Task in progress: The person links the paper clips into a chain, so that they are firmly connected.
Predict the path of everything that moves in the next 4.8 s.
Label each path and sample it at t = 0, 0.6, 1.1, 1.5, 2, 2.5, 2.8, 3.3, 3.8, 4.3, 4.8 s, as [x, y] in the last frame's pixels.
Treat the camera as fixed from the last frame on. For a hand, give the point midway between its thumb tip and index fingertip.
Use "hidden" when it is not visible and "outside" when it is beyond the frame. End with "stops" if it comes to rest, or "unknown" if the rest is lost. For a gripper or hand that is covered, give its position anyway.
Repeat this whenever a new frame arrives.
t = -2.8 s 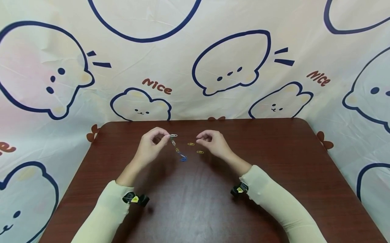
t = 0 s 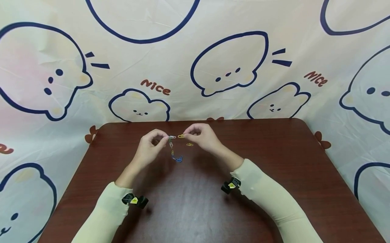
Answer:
multicolored paper clip chain: [173, 151] [175, 150] [174, 151] [174, 151] [176, 150] [183, 151] [183, 151] [181, 151] stops
right hand: [180, 136] [173, 135] [176, 135] [177, 135] [175, 134] [175, 135] [175, 136] [174, 136] [182, 133] [196, 131] [201, 137]

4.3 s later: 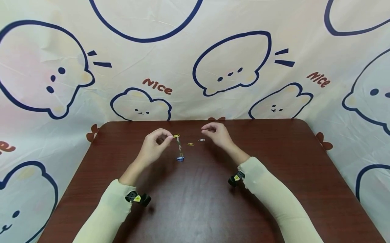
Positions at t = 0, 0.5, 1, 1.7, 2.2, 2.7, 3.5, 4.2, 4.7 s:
white paper clip: [202, 140] [202, 140] [202, 140] [200, 140] [201, 138] [203, 133] [184, 133] [179, 134] [180, 134]
right hand: [198, 130] [202, 136] [200, 138] [198, 140] [200, 139] [201, 133] [182, 132] [177, 133] [179, 133]

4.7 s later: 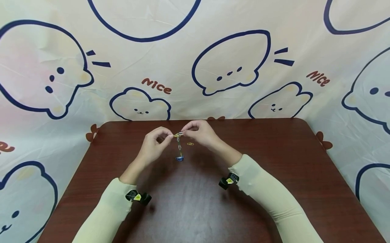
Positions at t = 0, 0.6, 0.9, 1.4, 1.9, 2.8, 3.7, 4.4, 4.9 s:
right hand: [178, 133] [179, 131] [179, 129] [177, 128] [174, 130] [191, 132] [190, 142] [186, 143] [187, 145]

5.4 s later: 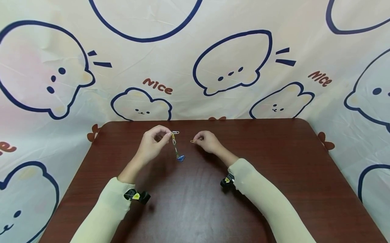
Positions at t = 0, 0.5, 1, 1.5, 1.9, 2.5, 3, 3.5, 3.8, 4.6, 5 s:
multicolored paper clip chain: [175, 148] [176, 148] [177, 148] [178, 148] [177, 148] [177, 148] [179, 148] [188, 148] [186, 148] [183, 148] [181, 148]
white paper clip: [175, 132] [176, 132] [177, 132] [178, 133] [177, 134] [176, 133] [177, 134] [185, 136] [184, 136] [181, 136] [180, 136]
yellow paper clip: [193, 141] [195, 131] [187, 132] [178, 131] stops
left hand: [167, 134] [168, 134] [169, 134] [170, 134] [170, 134] [168, 134] [170, 136] [172, 135] stops
right hand: [190, 141] [193, 131] [185, 131] [176, 131] [176, 131] [180, 132] [181, 130] [182, 131] stops

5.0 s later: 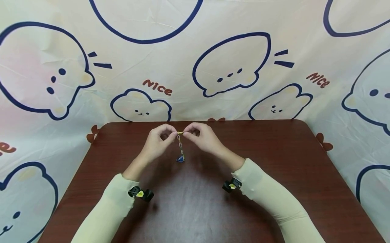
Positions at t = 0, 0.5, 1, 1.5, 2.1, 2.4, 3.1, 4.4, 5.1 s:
multicolored paper clip chain: [181, 148] [185, 146] [209, 144] [187, 155] [188, 157] [188, 158] [189, 160] [194, 161] [196, 161]
white paper clip: [179, 137] [187, 131] [200, 120] hidden hidden hidden hidden hidden hidden
yellow paper clip: [180, 133] [189, 127] [201, 115] [191, 135] [186, 140] stops
left hand: [173, 133] [181, 128] [194, 116] [183, 134] [179, 140] stops
right hand: [180, 134] [197, 144] [213, 141] [212, 152] [201, 162] [202, 163] [203, 163] [203, 157] [207, 155]

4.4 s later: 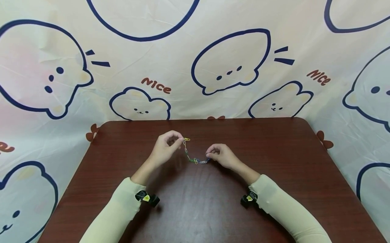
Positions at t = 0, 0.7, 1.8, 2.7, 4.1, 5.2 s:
multicolored paper clip chain: [193, 159] [195, 160] [203, 153] [205, 148] [205, 148] [209, 157]
yellow paper clip: [187, 140] [187, 140] [197, 135] [204, 137] [203, 137] [207, 145]
left hand: [180, 140] [179, 140] [189, 135] [197, 137] [195, 136] [200, 145]
right hand: [203, 155] [206, 153] [208, 137] [201, 136] [203, 137] [207, 144]

